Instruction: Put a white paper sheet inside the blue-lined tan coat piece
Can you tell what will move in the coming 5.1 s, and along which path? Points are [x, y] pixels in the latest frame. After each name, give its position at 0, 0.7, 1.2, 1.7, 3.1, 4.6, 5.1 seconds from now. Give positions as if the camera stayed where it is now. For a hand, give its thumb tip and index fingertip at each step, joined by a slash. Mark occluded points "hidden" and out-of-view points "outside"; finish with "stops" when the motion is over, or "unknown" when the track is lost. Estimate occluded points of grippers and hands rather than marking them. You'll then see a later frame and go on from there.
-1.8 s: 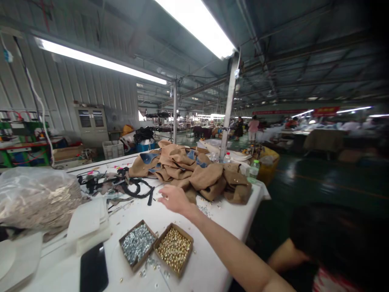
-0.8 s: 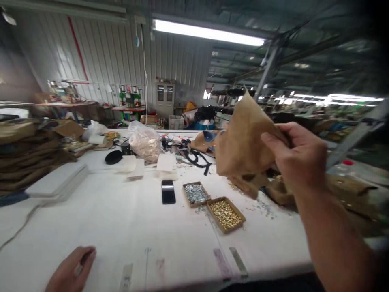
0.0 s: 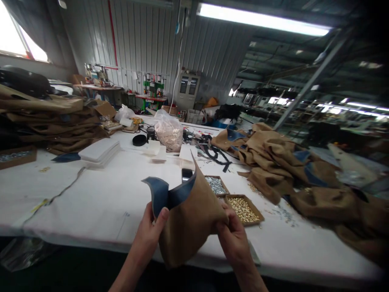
blue-lined tan coat piece: [187, 213] [191, 214] [197, 207] [201, 214] [203, 219] [234, 222] [219, 220]
left hand: [165, 209]/[165, 208] [172, 208]/[170, 216] [172, 211]/[169, 213] [175, 212]/[175, 210] [173, 204]/[170, 213] [219, 222]/[220, 198] unknown
right hand: [220, 221]/[221, 221] [226, 232]/[227, 217] [213, 223]/[203, 204] [207, 230]/[199, 221] [237, 215]/[237, 204] [240, 184]/[235, 177] [192, 156]/[197, 156]

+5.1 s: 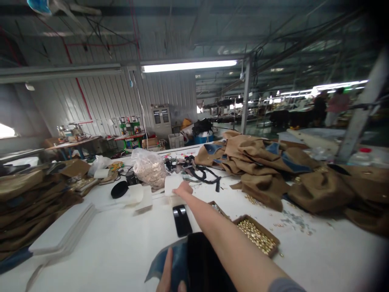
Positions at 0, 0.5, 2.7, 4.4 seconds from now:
white paper sheet: [173, 184] [172, 166] outside [163, 270]
right hand: [174, 192]/[181, 189] [175, 177]/[176, 180] outside outside

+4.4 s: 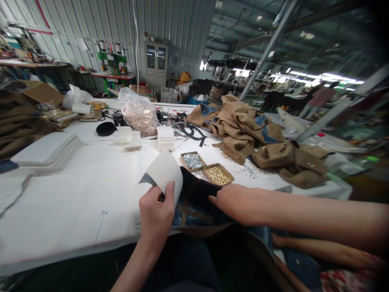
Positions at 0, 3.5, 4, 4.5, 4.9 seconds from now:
blue-lined tan coat piece: [196, 207] [196, 204] [185, 210] stops
white paper sheet: [163, 174] hidden [178, 215] [178, 214] [175, 211]
left hand: [171, 183]/[167, 204] [172, 196]/[175, 179] [173, 197]/[175, 181] [171, 198]/[174, 181] [169, 198]/[172, 181]

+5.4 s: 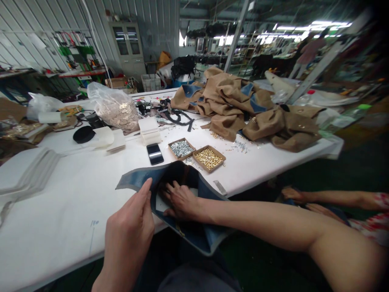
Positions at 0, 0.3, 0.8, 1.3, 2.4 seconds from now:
left hand: [149, 198]/[151, 179] [147, 197]/[148, 179] [149, 193]/[146, 176] [156, 191]/[156, 182] [152, 189]/[151, 182]
right hand: [163, 214]/[162, 190] [163, 215]/[163, 190] [163, 214]/[162, 190] [165, 214]/[161, 187] [164, 206]/[169, 190]

